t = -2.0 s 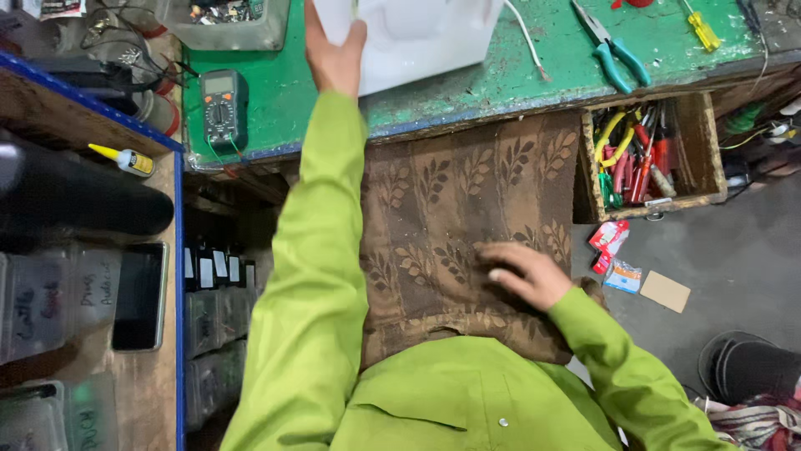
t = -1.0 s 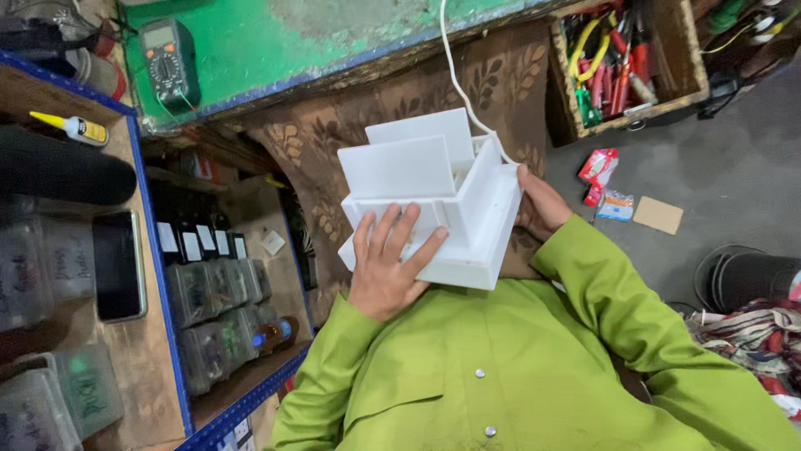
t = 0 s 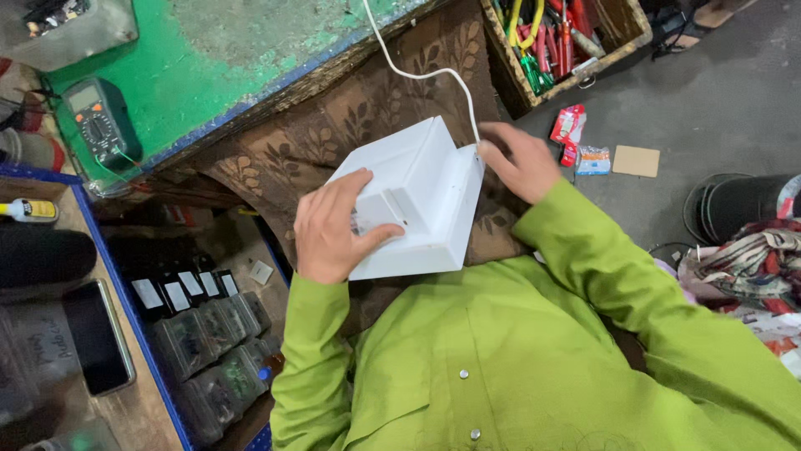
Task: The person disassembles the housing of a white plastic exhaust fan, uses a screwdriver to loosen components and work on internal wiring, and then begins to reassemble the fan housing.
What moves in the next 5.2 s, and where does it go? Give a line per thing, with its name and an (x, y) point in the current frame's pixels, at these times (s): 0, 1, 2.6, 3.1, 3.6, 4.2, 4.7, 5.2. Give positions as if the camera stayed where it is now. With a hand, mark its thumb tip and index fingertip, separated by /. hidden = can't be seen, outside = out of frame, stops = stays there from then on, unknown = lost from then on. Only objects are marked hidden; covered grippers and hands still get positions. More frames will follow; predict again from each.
white exhaust fan body with cord: (398, 188) (387, 155) (370, 150) (371, 152) (350, 159) (356, 216) (351, 214) (351, 199)
white square fan cover with round hole: (432, 244) (407, 195) (391, 199) (395, 237) (550, 219) (301, 35) (225, 67) (225, 67)
small dark gray wiring cover plate: hidden hidden hidden hidden (422, 135) (407, 177) (397, 174) (398, 158)
left hand: (403, 230)/(366, 173) (440, 99)/(417, 119) unknown
right hand: (488, 139)/(482, 135) (434, 187)/(448, 155) (440, 214)/(441, 164) (461, 193)/(460, 200) (569, 197)/(543, 176) outside (326, 14)/outside outside

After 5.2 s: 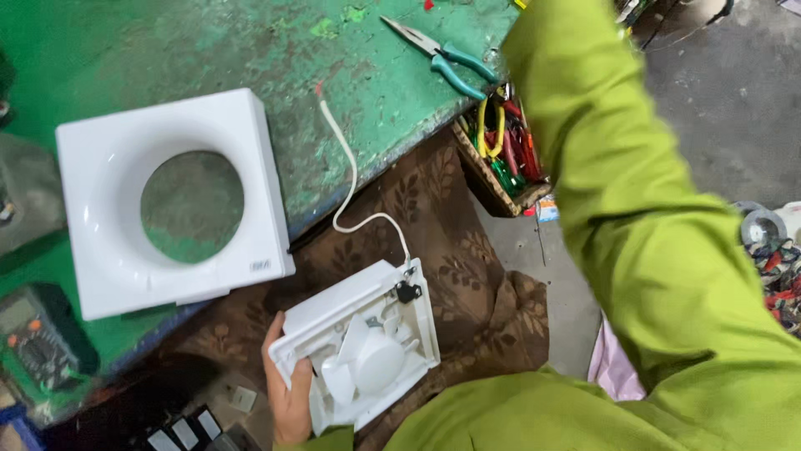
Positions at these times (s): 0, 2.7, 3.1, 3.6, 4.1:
white exhaust fan body with cord: (365, 351) (369, 338) (415, 322) (441, 347) (414, 369)
small dark gray wiring cover plate: (407, 292) (375, 265) (432, 245) (466, 269) (445, 294)
left hand: (300, 353)/(276, 315) (281, 394)/(278, 365) (317, 373)/(302, 347) (368, 412)/(326, 336) (380, 405)/(300, 352)

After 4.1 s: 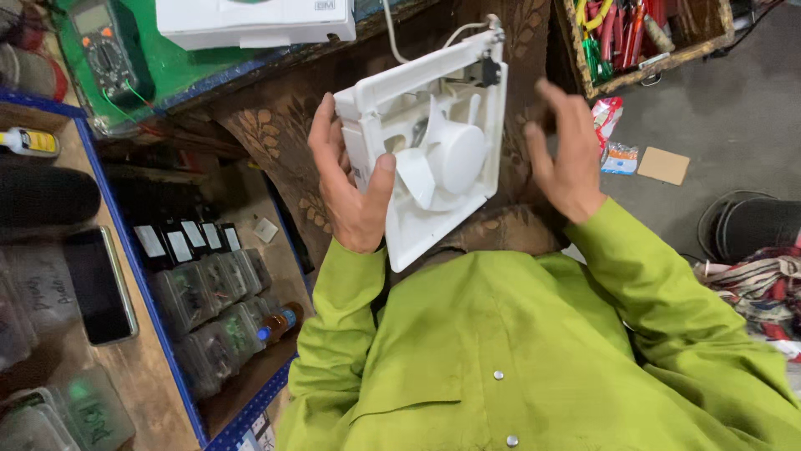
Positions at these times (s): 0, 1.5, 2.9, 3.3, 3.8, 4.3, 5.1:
white exhaust fan body with cord: (432, 150) (451, 151) (436, 155) (443, 156) (465, 159) (434, 155) (439, 167)
small dark gray wiring cover plate: (488, 71) (508, 76) (487, 82) (491, 82) (518, 91) (495, 83) (512, 88)
left hand: (391, 161)/(330, 100) (419, 164)/(367, 113) (410, 154)/(357, 107) (418, 156)/(362, 106) (448, 159)/(395, 104) (395, 153)/(343, 100) (355, 164)/(347, 110)
right hand: (523, 128)/(533, 87) (550, 331)/(526, 339) (528, 178)/(511, 237) (519, 168)/(494, 161) (506, 271)/(491, 246) (531, 196)/(510, 200) (518, 187)/(524, 119)

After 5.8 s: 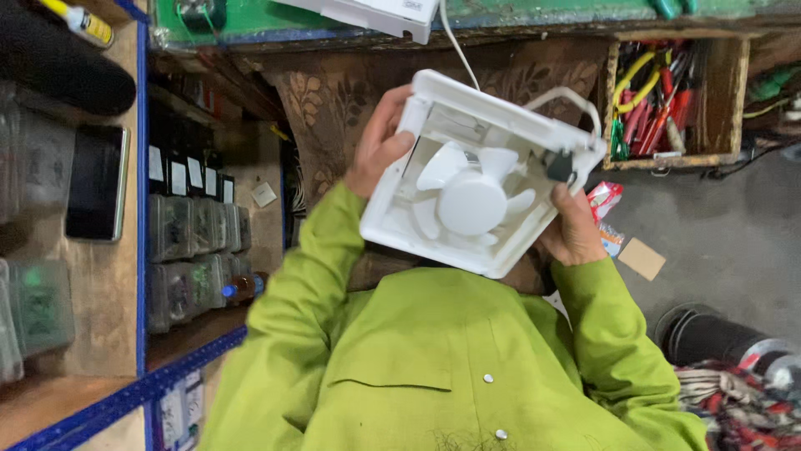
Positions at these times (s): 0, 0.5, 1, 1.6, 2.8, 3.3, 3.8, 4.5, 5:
white exhaust fan body with cord: (476, 182) (474, 174) (498, 156) (461, 142) (444, 149) (445, 143) (448, 130) (451, 124) (442, 126)
white square fan cover with round hole: (369, 13) outside hidden hidden outside stops
red-handled screwdriver: (681, 105) (681, 105) (681, 105) (681, 105) (681, 105) (693, 108) (779, 96) (551, 84) (554, 92)
small dark gray wiring cover plate: (559, 167) (555, 196) (558, 205) (523, 203) (503, 188) (499, 188) (498, 174) stops
left hand: (400, 124)/(407, 74) (360, 24)/outside outside (399, 173)/(400, 160) (404, 157)/(384, 155) (381, 141)/(387, 154) (408, 144)/(414, 110) (520, 147)/(537, 133) (517, 154)/(530, 142)
right hand: (557, 181)/(547, 151) (543, 206)/(519, 185) (547, 201)/(518, 194) (627, 209)/(568, 175) (649, 157)/(649, 144) (640, 133)/(684, 101) (754, 91)/(783, 92) (542, 96)/(545, 33) (544, 110)/(549, 47)

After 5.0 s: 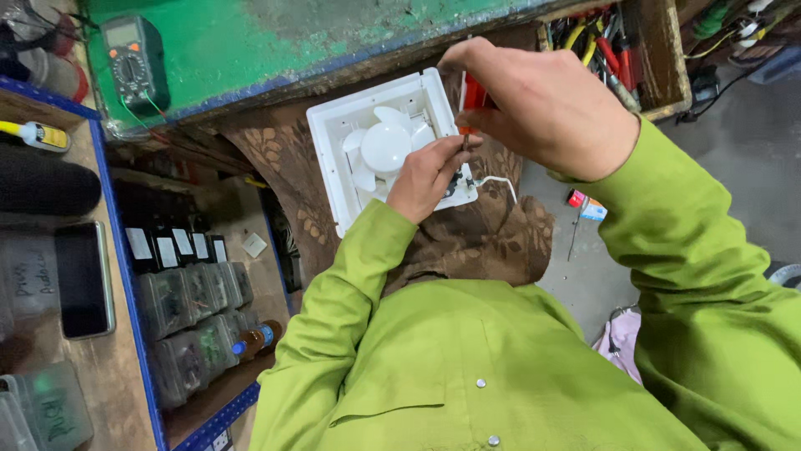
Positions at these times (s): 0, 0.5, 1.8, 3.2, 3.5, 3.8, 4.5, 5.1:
red-handled screwdriver: (471, 100) (476, 95) (499, 96) (549, 116) (573, 157) (581, 182) (477, 127) (469, 144)
left hand: (467, 157)/(477, 142) (470, 155)/(472, 138) (488, 166)/(466, 163) (462, 170)/(450, 167) (421, 73)/(420, 74) outside (460, 179)/(468, 163) (451, 182)/(461, 172)
right hand: (469, 117)/(454, 63) (466, 120)/(467, 74) (476, 83)/(472, 56) (493, 170)/(499, 126) (549, 172)/(540, 146) (557, 194)/(559, 164) (470, 155)/(463, 81) (461, 163)/(451, 105)

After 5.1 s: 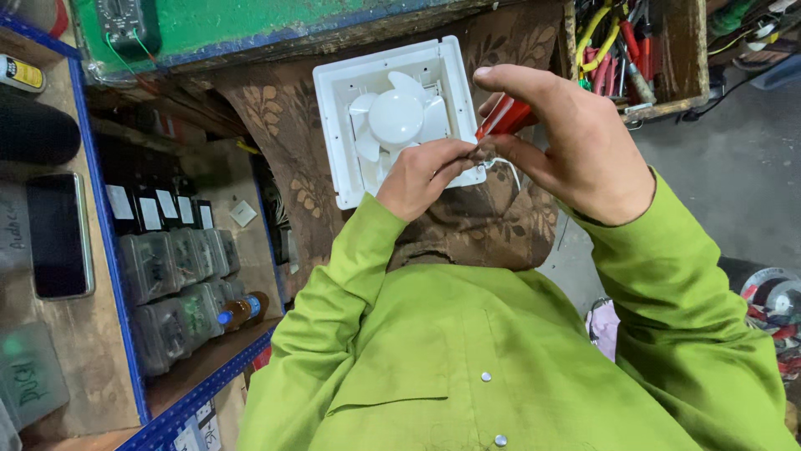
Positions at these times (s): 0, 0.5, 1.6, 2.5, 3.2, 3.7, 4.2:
red-handled screwdriver: (503, 119) (505, 148) (487, 144) (505, 154) (620, 91) (633, 121) (599, 104)
small dark gray wiring cover plate: hidden hidden hidden hidden (468, 140) outside hidden
left hand: (466, 161)/(477, 152) (467, 170)/(485, 149) (455, 183)/(466, 171) (451, 182)/(478, 146) (459, 161)/(458, 153) outside (427, 11)/outside
right hand: (488, 140)/(488, 74) (518, 183)/(521, 182) (470, 170)/(476, 157) (464, 171)/(460, 155) (510, 139)/(518, 110) (625, 96)/(614, 81) (601, 80)/(599, 69)

